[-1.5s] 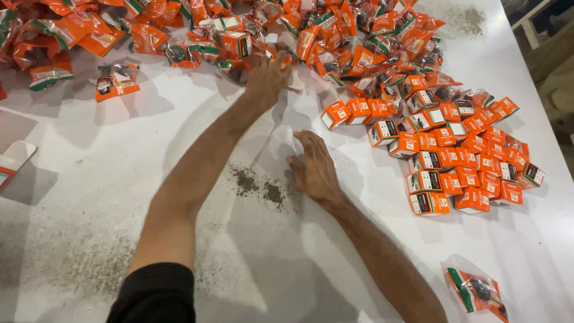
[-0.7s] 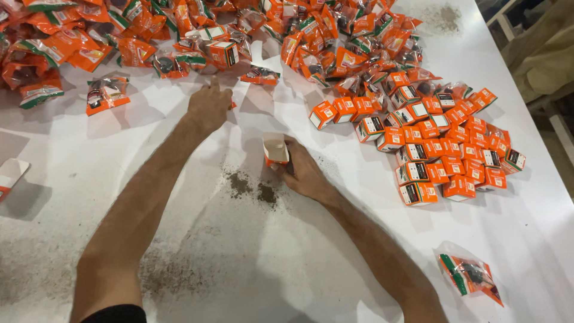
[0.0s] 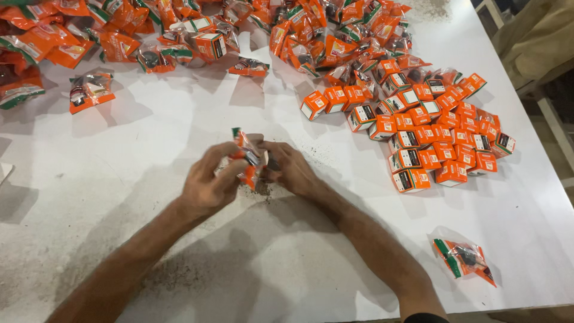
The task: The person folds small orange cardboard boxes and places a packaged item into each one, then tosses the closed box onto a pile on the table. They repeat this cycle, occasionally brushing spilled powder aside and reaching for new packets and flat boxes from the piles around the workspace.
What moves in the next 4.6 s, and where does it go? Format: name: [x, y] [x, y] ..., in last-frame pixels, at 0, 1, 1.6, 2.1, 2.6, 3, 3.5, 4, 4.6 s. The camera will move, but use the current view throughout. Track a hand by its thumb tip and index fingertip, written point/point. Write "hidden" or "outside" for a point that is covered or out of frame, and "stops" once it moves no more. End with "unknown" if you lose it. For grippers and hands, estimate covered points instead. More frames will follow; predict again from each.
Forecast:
small orange cardboard box: [265, 164] [250, 162] [248, 159] [260, 161] [260, 161] [305, 118] [338, 113] stops
small orange cardboard box: hidden hidden hidden [201, 103] [201, 103] [201, 103] [211, 97] [274, 135] [259, 147]
orange and clear plastic packet: [249, 67] [249, 67] [249, 67] [249, 67] [249, 67] [249, 67] [249, 67] [263, 68] [226, 122]
left hand: [241, 161]/[243, 159] [247, 149]/[245, 149] [245, 151]/[244, 138] [253, 167]/[251, 161] [255, 177]/[250, 167] [260, 174]/[258, 154] [222, 109]/[210, 85] [275, 61]/[262, 31] [231, 130]/[224, 124]
right hand: [260, 176]/[260, 145] [262, 175]/[252, 145] [261, 173]/[255, 154] [263, 174]/[262, 147] [261, 176]/[260, 142] [295, 128]/[303, 102] [282, 139]/[293, 112] [270, 146]/[281, 120] [263, 162]/[264, 136]

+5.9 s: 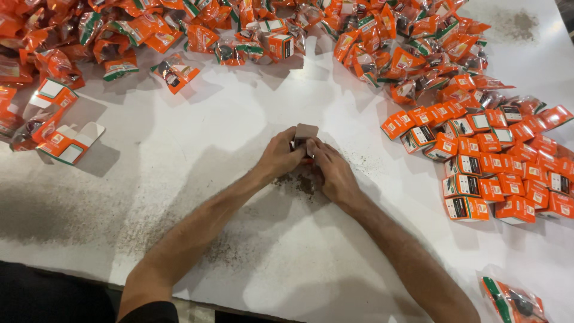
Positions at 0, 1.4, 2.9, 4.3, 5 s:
small orange cardboard box: [306, 148] [316, 156] [390, 104] stops
small orange cardboard box: hidden [205, 151] [314, 156] [313, 161] [308, 160]
orange and clear plastic packet: [176, 74] [176, 74] [187, 77] [303, 149] [301, 150]
left hand: [305, 144]/[305, 138] [302, 166]/[307, 159] [194, 68]/[179, 46] [306, 168]/[306, 151] [305, 157]/[298, 145]
right hand: [316, 167]/[310, 139] [317, 174]/[321, 142] [319, 174]/[315, 144] [304, 173]/[311, 145] [305, 174]/[309, 142]

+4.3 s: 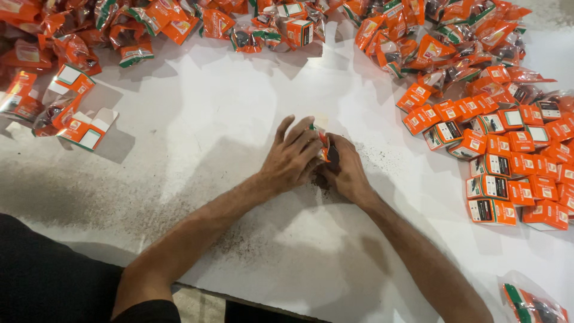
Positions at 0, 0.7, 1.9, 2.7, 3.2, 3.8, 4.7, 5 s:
small orange cardboard box: [328, 154] [323, 153] [323, 150] [318, 148] [317, 150] [323, 148] [387, 105] [387, 105]
small orange cardboard box: [84, 131] [84, 131] [84, 131] [84, 131] [84, 131] [84, 131] [234, 112] [338, 134]
left hand: [321, 161]/[322, 144] [321, 150]/[313, 138] [316, 140]/[307, 118] [312, 137]/[316, 137] [314, 163]/[316, 146] [316, 156]/[318, 148] [241, 120]/[227, 101] [312, 148]/[321, 99]
right hand: [319, 167]/[327, 138] [320, 167]/[325, 135] [321, 167]/[328, 136] [328, 167]/[320, 147] [319, 164]/[334, 142] [327, 160]/[324, 143] [315, 158]/[328, 130] [326, 150]/[339, 123]

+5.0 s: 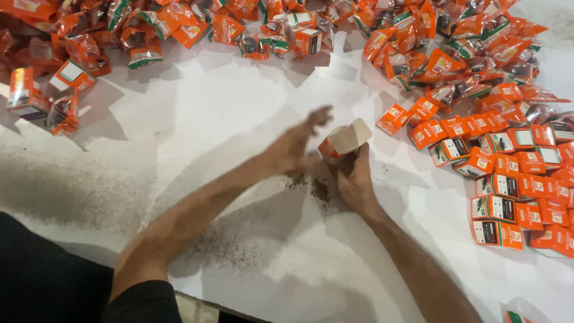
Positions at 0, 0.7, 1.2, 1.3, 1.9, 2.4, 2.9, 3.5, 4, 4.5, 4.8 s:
small orange cardboard box: [341, 145] [314, 155] [322, 162] [321, 163] [314, 159] [308, 160] [314, 160] [314, 161] [384, 121] stops
small orange cardboard box: [308, 41] [308, 41] [308, 41] [308, 41] [308, 41] [308, 41] [308, 41] [308, 41] [308, 41] [336, 107] [344, 140]
orange and clear plastic packet: [261, 46] [269, 99] [320, 158] [318, 158] [311, 157] hidden hidden hidden hidden hidden hidden
orange and clear plastic packet: hidden [289, 68] [289, 68] [289, 68] [289, 68] [289, 68] [289, 68] [289, 68] [298, 69] [301, 98] [312, 136]
left hand: [315, 158]/[326, 110] [270, 113]/[264, 90] [307, 167]/[315, 148] [313, 172]/[310, 152] [309, 151]/[308, 148] [308, 151]/[304, 151] [309, 168]/[318, 154] [303, 173]/[305, 171] [307, 75]/[302, 46] [321, 128]/[337, 112] [310, 126]/[318, 102]
right hand: [328, 160]/[344, 134] [313, 169]/[321, 146] [316, 171]/[321, 144] [317, 174]/[321, 145] [317, 176]/[326, 146] [316, 175]/[317, 157] [324, 177]/[330, 149] [318, 181]/[321, 143] [331, 158]/[343, 126] [329, 154]/[361, 122] [339, 155]/[348, 127]

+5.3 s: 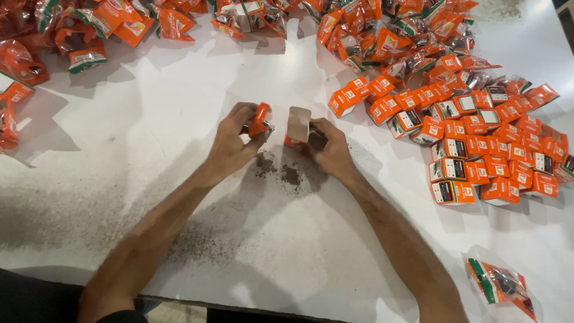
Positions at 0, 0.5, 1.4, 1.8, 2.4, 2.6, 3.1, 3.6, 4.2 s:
small orange cardboard box: [342, 101] [342, 101] [342, 101] [342, 101] [342, 101] [342, 101] [346, 96] [395, 113] hidden
small orange cardboard box: [299, 131] [299, 141] [288, 143] [288, 142] [299, 145] [291, 143] hidden hidden hidden
orange and clear plastic packet: [260, 121] [296, 137] [284, 141] hidden hidden hidden hidden hidden hidden
small orange cardboard box: [453, 192] [453, 192] [453, 192] [453, 192] [453, 192] [453, 192] [453, 192] [466, 199] [453, 200]
left hand: [266, 134]/[265, 122] [293, 151]/[297, 131] [280, 134]/[287, 134] [286, 131]/[292, 125] [289, 159]/[289, 150] [287, 161]/[290, 152] [276, 152]/[278, 132] [276, 149]/[276, 130] [277, 140]/[274, 121]
right hand: [298, 147]/[303, 124] [293, 159]/[295, 138] [300, 163]/[294, 135] [304, 162]/[295, 136] [294, 159]/[306, 133] [292, 165]/[300, 127] [336, 105]/[358, 84] [383, 123]/[405, 98] [330, 143]/[335, 125]

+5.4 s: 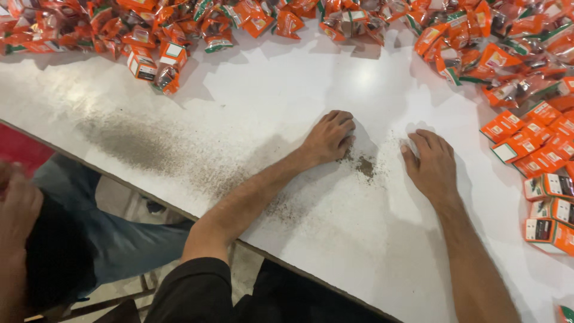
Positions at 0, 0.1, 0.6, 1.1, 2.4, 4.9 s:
small orange cardboard box: [353, 23] [353, 23] [353, 23] [353, 23] [353, 23] [325, 81]
left hand: [352, 138]/[351, 128] [351, 138]/[351, 128] [346, 143]/[348, 132] [349, 142]/[349, 132] [346, 150]/[349, 140] [364, 63]/[363, 48]
right hand: [404, 149]/[411, 136] [390, 148]/[397, 133] [291, 316]/[246, 271] [275, 285]/[250, 241] [320, 237]/[306, 208] [265, 201]/[255, 192]

